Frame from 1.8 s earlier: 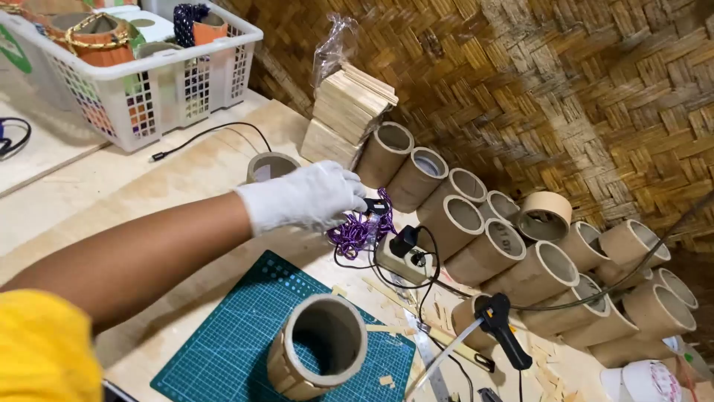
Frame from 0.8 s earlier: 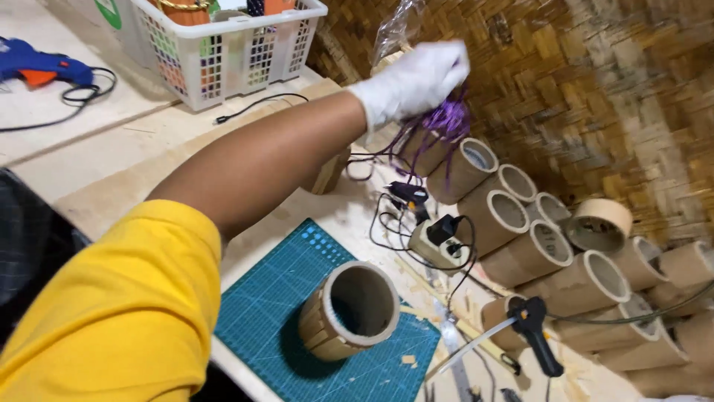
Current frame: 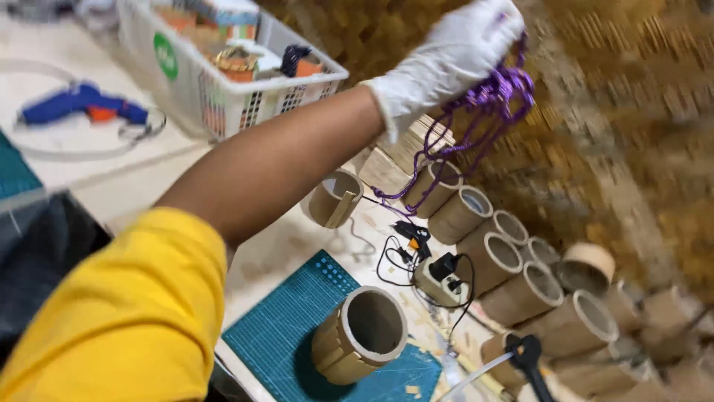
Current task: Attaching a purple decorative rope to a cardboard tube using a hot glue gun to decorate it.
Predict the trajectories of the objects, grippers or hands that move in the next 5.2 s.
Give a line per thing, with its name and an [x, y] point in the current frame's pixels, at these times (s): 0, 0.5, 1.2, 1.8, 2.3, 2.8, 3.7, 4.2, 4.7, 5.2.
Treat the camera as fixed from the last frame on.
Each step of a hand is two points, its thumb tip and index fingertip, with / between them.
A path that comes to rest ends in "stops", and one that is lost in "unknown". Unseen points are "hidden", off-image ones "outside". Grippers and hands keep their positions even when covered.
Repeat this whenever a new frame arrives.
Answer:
purple decorative rope: [491, 100] [538, 65] [433, 89] [344, 280] [337, 284] [335, 281] [345, 277] [340, 273] [344, 269] [347, 270]
left hand: [523, 18]/[518, 44] outside [425, 2]/[435, 12] outside outside outside [381, 370]/[385, 364] [382, 365]/[388, 361] [379, 366]/[389, 358] [379, 364]/[388, 353]

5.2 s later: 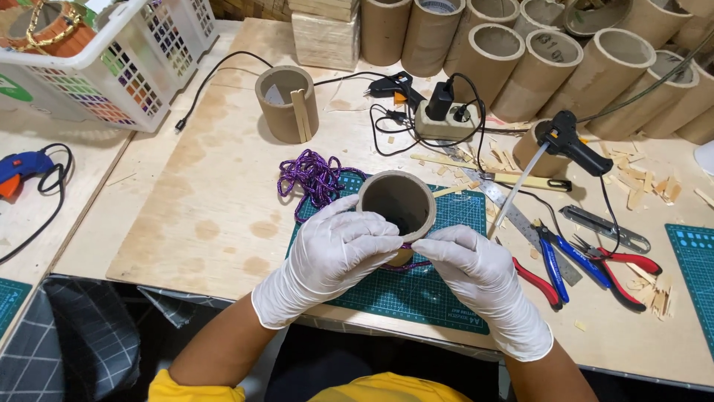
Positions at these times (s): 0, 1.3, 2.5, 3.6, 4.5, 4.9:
purple decorative rope: [312, 182] [323, 179] [340, 181] [322, 181] stops
left hand: [395, 248]/[397, 233] [392, 251]/[399, 237] [380, 261]/[394, 244] [391, 244]/[390, 233] [382, 242]/[378, 246] [392, 250]/[396, 248]
right hand: [424, 241]/[417, 238] [422, 236]/[432, 215] [428, 239]/[427, 184] [419, 244]/[417, 201] stops

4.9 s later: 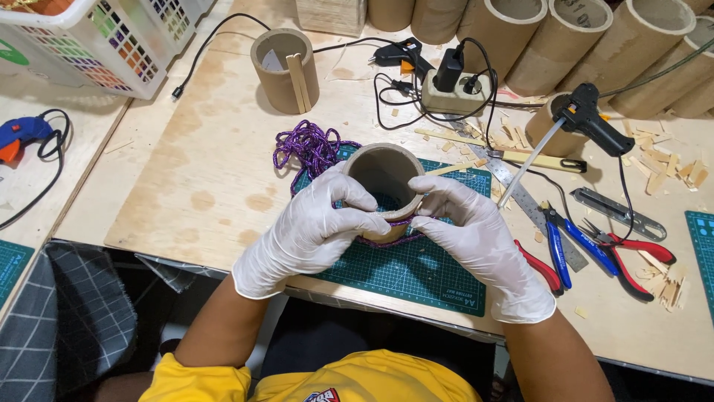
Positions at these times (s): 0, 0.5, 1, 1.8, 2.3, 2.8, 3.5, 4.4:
left hand: [382, 227]/[385, 225] [410, 233]/[372, 238] [414, 218]/[375, 238] [412, 217]/[376, 238] [409, 217]/[376, 237] [410, 219]/[375, 239] [367, 226]/[369, 213] [372, 224]/[372, 218]
right hand: [407, 225]/[410, 182] [407, 225]/[411, 182] [408, 224]/[410, 180] [437, 217]/[445, 211] [417, 201]/[422, 199] [430, 207]/[428, 193] [432, 219]/[423, 206] [415, 219]/[418, 209]

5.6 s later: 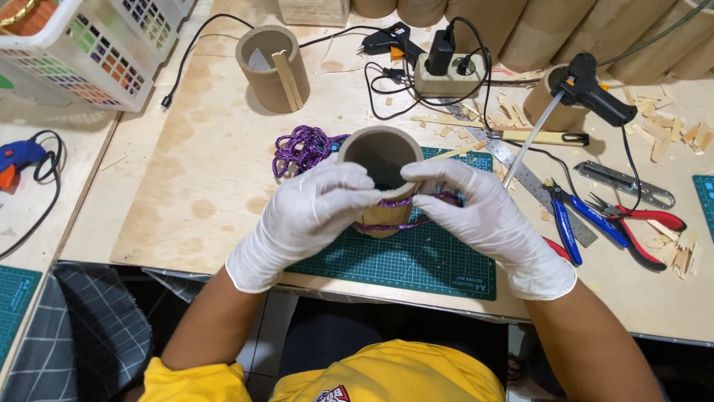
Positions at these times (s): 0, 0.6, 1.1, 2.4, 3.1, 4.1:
purple decorative rope: [305, 153] [321, 190] [321, 185] [290, 142] [297, 157] [288, 158]
cardboard tube covered with wooden sticks: [380, 179] [367, 165] [367, 160] [369, 171] [377, 184] [375, 183]
left hand: [368, 201]/[375, 198] [357, 136]/[359, 126] [358, 132]/[359, 121] [355, 172]/[357, 170] [364, 212]/[368, 207] [360, 214]/[365, 200]
right hand: [414, 198]/[399, 165] [394, 153]/[395, 114] [394, 151]/[393, 111] [407, 182]/[396, 148] [411, 210]/[398, 182] [413, 208]/[404, 178]

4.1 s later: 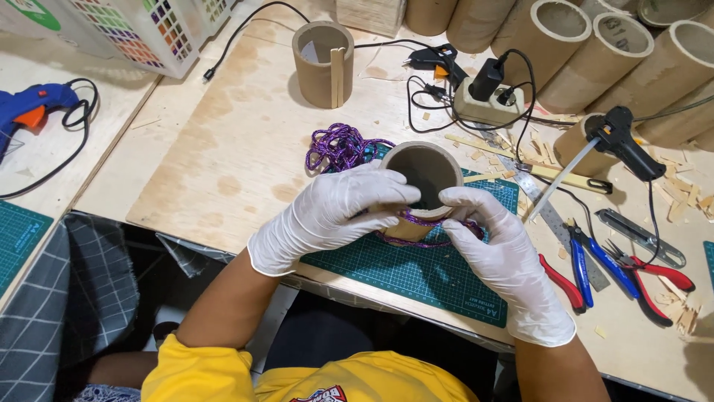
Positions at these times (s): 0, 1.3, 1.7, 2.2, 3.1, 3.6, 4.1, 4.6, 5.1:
purple decorative rope: [338, 150] [333, 150] [331, 145] [329, 143] [330, 144] [332, 146] [328, 144] [340, 147] [360, 145]
left hand: [402, 217]/[411, 203] [412, 210]/[406, 202] [401, 212]/[406, 205] [397, 210]/[407, 196] [395, 216]/[402, 207] [394, 210]/[401, 203] [380, 207]/[401, 209] [397, 215]/[402, 207] [402, 208]/[411, 201]

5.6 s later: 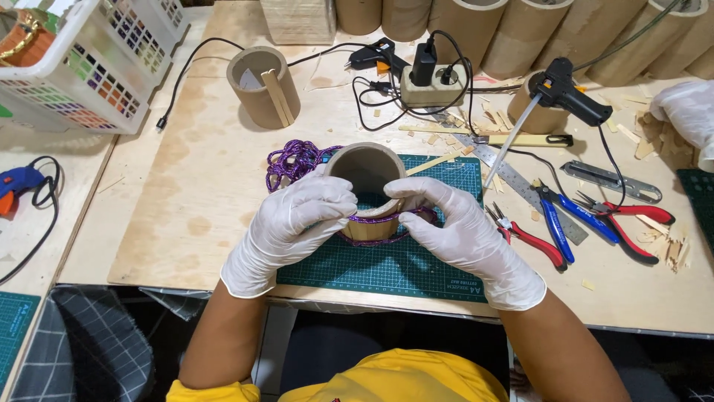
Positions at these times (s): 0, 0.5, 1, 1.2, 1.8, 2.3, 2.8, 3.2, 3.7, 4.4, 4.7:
purple decorative rope: [295, 164] [301, 163] [296, 165] [296, 167] [304, 188] [320, 187] [305, 186] [303, 182] [299, 182] [303, 174] [304, 171]
yellow utility knife: [529, 140] [529, 140] [529, 140] [529, 140] [529, 140] [529, 140] [511, 138] [520, 143] [577, 183] [656, 247] [686, 264]
left hand: [350, 213]/[354, 207] [349, 214]/[355, 210] [351, 213]/[356, 208] [352, 214]/[357, 209] [435, 285]/[442, 262] [440, 302]/[436, 299] [404, 298]/[405, 296] [400, 293]/[399, 288] [392, 285]/[393, 281] [397, 274]/[399, 272] [398, 258]/[402, 254]
right hand: [403, 215]/[385, 185] [401, 216]/[385, 186] [404, 215]/[396, 173] [404, 217]/[405, 169] [440, 275]/[449, 243] [460, 311]/[453, 299] [545, 152]/[543, 144] [536, 157]/[534, 141] [598, 192]/[585, 176] [656, 276]/[648, 263] [676, 290]/[662, 276]

